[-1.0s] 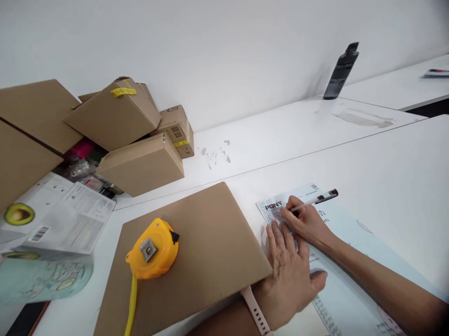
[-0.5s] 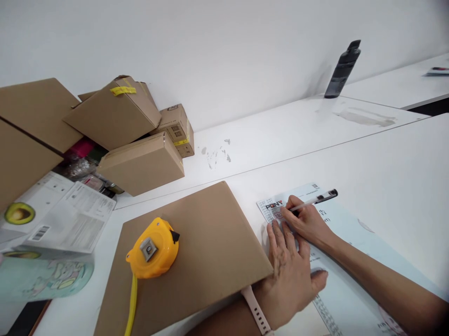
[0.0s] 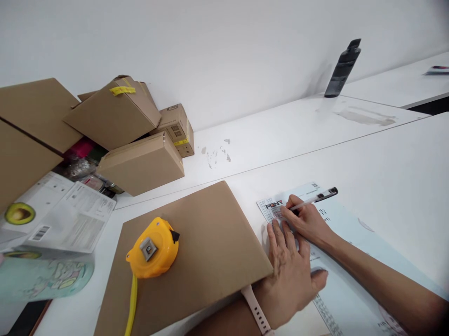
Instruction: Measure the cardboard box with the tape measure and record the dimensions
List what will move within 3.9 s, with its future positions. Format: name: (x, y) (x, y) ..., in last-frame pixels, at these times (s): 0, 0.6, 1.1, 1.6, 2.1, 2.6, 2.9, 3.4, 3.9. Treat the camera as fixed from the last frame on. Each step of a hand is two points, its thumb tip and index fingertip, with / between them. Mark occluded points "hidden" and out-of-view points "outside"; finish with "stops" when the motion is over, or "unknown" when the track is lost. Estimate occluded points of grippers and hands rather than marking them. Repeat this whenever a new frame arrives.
black and white pen: (311, 201) (312, 199) (315, 198) (313, 199) (320, 209) (285, 216) stops
yellow tape measure: (153, 248) (153, 248) (153, 248) (153, 248) (153, 248) (153, 248) (157, 246) outside (29, 323)
left hand: (329, 269)/(298, 229) (329, 269)/(297, 231) (328, 269)/(297, 232) (329, 269)/(298, 232) (327, 269)/(296, 233) (270, 292)/(245, 255) (165, 256)/(150, 228) unknown
right hand: (280, 207)/(289, 214) (282, 207)/(291, 214) (283, 207)/(292, 214) (282, 207)/(291, 214) (290, 199)/(289, 200) (294, 201)/(283, 190) (305, 187)/(296, 177) unknown

